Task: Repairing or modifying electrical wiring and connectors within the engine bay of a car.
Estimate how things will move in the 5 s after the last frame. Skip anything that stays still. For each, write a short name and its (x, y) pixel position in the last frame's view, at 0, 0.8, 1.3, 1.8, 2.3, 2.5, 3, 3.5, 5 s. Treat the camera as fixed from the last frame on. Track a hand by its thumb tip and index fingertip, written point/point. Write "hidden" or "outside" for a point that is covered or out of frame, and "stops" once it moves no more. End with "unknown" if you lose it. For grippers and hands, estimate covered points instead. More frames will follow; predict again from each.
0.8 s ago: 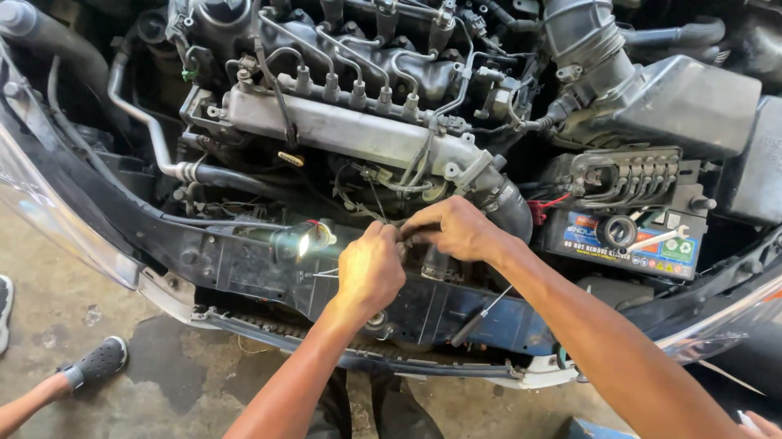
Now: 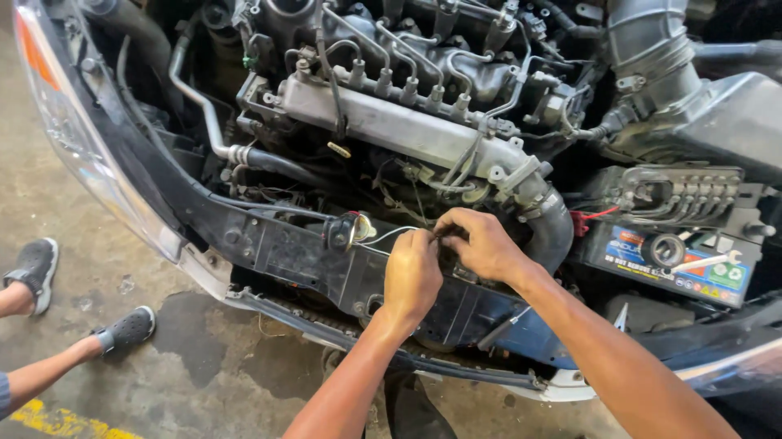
test bulb in black socket with white wires: (346, 230) (351, 232) (352, 232) (358, 235) (366, 240) (366, 242) (365, 243) (362, 241) (347, 234)
left hand: (434, 245)/(431, 242) (431, 246)/(431, 240) (428, 246)/(427, 237) (433, 254)/(431, 236) (431, 246)/(429, 231) (430, 237)/(430, 228) (427, 236)/(435, 228) (433, 238)/(436, 229) (418, 247)/(428, 234)
right hand: (446, 242)/(439, 229) (446, 247)/(441, 236) (440, 240)/(437, 229) (451, 240)/(449, 245) (452, 232)/(442, 239) (455, 236)/(451, 242) (444, 234)/(435, 237) (453, 236)/(447, 239) (441, 243)/(436, 235)

